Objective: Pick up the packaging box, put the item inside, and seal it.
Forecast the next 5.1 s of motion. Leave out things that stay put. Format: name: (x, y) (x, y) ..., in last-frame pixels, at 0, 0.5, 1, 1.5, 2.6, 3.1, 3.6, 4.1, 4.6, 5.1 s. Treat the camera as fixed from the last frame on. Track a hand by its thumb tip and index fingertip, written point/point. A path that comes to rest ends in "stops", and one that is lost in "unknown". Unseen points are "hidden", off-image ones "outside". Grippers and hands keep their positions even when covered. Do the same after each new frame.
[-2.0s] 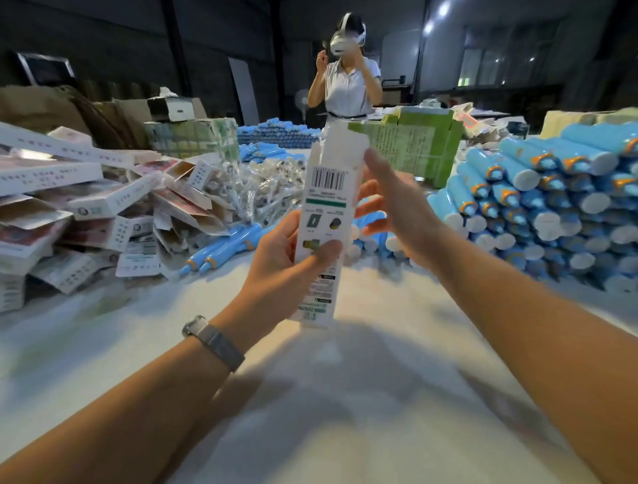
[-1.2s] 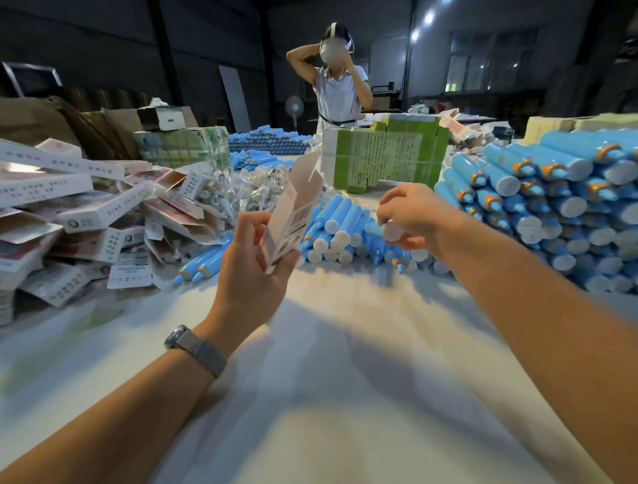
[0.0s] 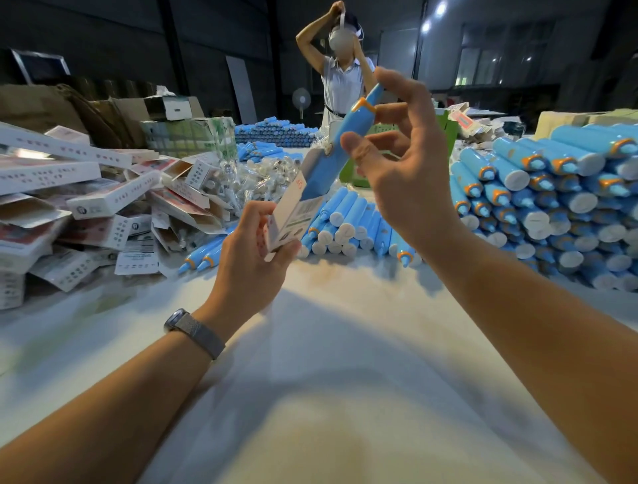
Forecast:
white toothbrush carton: (294, 210) (288, 209) (244, 207) (240, 204) (269, 210) (298, 212) (314, 220) (335, 249) (344, 257) (346, 260)
brush head in clear wrapper: hidden hidden hidden hidden (280, 166) (301, 202) hidden hidden hidden hidden
left hand: (297, 241)/(280, 214) (295, 240)/(274, 214) (248, 226)/(223, 216) (246, 228)/(222, 221) (282, 230)/(257, 223) (311, 242)/(287, 219) (334, 246)/(309, 219) (356, 250)/(310, 193) (320, 219)/(321, 178) (322, 217)/(333, 189)
right hand: (345, 136)/(374, 83) (313, 194)/(309, 186) (280, 203)/(274, 196) (262, 203)/(265, 210) (289, 153)/(310, 128) (310, 199)/(311, 195) (334, 206)/(317, 177) (348, 205)/(360, 168) (365, 213)/(371, 172) (366, 199)/(357, 190)

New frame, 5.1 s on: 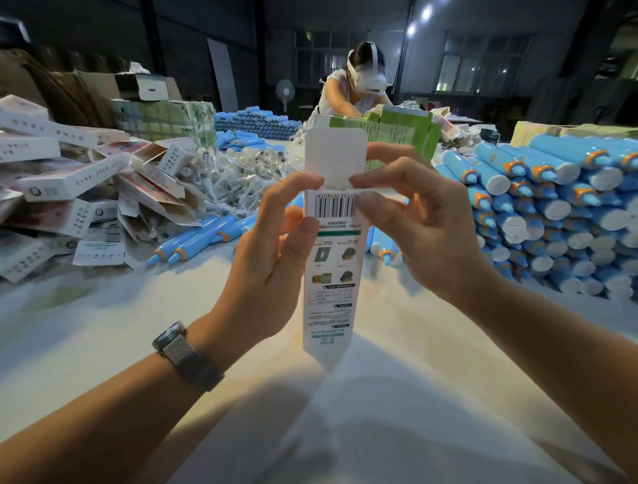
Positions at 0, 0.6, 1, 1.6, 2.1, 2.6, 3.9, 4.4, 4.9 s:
white toothbrush carton: (333, 257) (332, 263) (336, 268) (340, 273) (344, 271) (341, 271) hidden hidden outside
left hand: (310, 212)/(324, 183) (313, 210)/(316, 172) (319, 210)/(318, 187) (320, 189)/(329, 190) (321, 180)/(333, 179) (313, 190)/(326, 197) unknown
right hand: (356, 195)/(348, 185) (350, 192)/(347, 185) (341, 198)/(340, 182) (340, 193)/(334, 187) (337, 183)/(340, 178) (339, 199)/(333, 189) unknown

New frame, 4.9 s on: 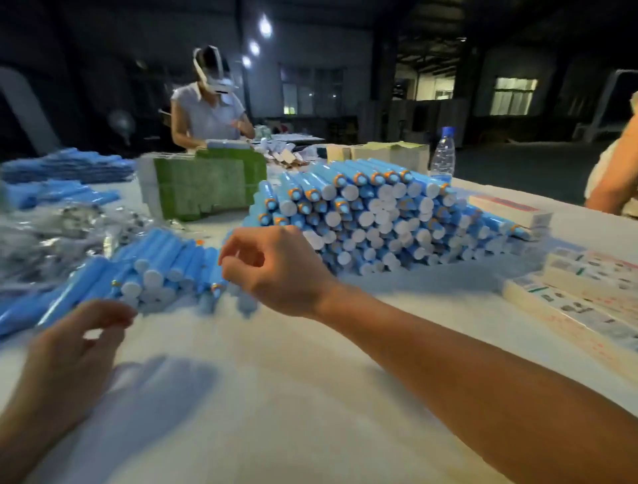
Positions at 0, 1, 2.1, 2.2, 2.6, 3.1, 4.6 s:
white and pink toothbrush carton: hidden outside (102, 309) (115, 302) (89, 304) (81, 302) (53, 279)
blue electric toothbrush handle: hidden hidden hidden hidden (168, 286) (196, 266) hidden

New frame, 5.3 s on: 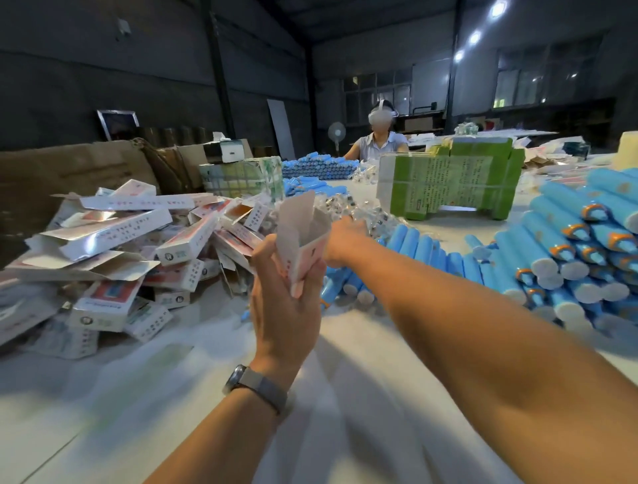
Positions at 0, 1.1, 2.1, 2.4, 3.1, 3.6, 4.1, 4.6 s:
white and pink toothbrush carton: (302, 245) (384, 265) (385, 266) (389, 274) (407, 297) (440, 316) (452, 331) (444, 333)
brush head in clear wrapper: hidden (449, 226) (421, 233) hidden hidden hidden hidden hidden
left hand: (318, 261)/(283, 239) (410, 288)/(374, 269) (416, 290)/(365, 233) (416, 293)/(365, 214) (421, 286)/(398, 220) (443, 293)/(422, 239) (460, 299)/(439, 245) (458, 303)/(430, 243)
right hand: (324, 251)/(328, 246) (439, 231)/(430, 209) (401, 235)/(418, 215) (404, 245)/(398, 255) (411, 256)/(397, 231) (447, 266)/(463, 234) (465, 274)/(472, 250) (467, 259)/(463, 246)

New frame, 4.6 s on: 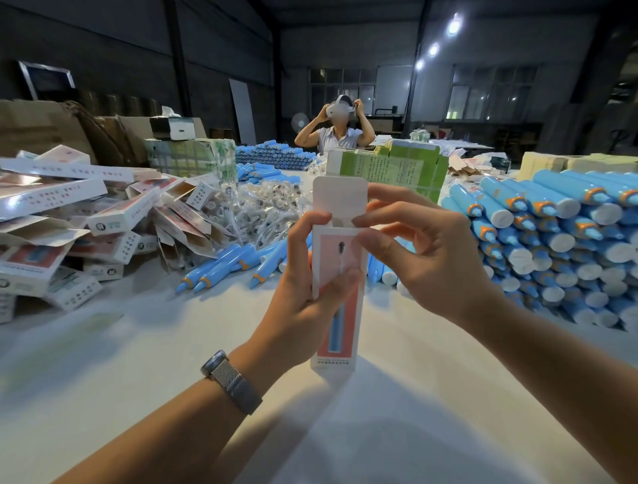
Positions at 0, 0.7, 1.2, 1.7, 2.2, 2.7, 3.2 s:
white and pink toothbrush carton: (337, 289) (337, 291) (345, 294) (348, 293) (355, 290) (354, 292) (345, 294)
left hand: (353, 268)/(332, 218) (349, 270)/(312, 204) (364, 273)/(340, 210) (368, 271)/(344, 201) (370, 275)/(346, 199) (379, 272)/(357, 200) (366, 270)/(342, 219)
right hand: (358, 232)/(354, 221) (353, 234)/(346, 219) (350, 239)/(349, 222) (356, 234)/(348, 220) (363, 224)/(354, 219) (375, 228)/(365, 228) (356, 235)/(347, 228)

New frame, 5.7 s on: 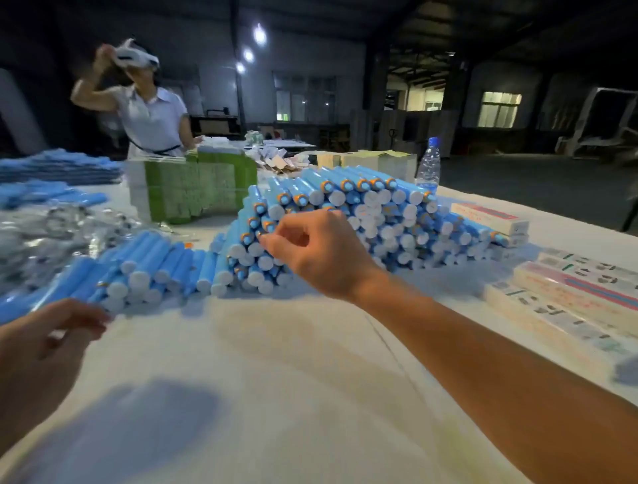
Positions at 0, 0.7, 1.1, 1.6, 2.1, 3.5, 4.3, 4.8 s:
white and pink toothbrush carton: hidden outside outside (43, 284) (47, 296) (18, 280) outside outside
blue electric toothbrush handle: hidden hidden hidden hidden hidden (40, 144) (34, 209) hidden

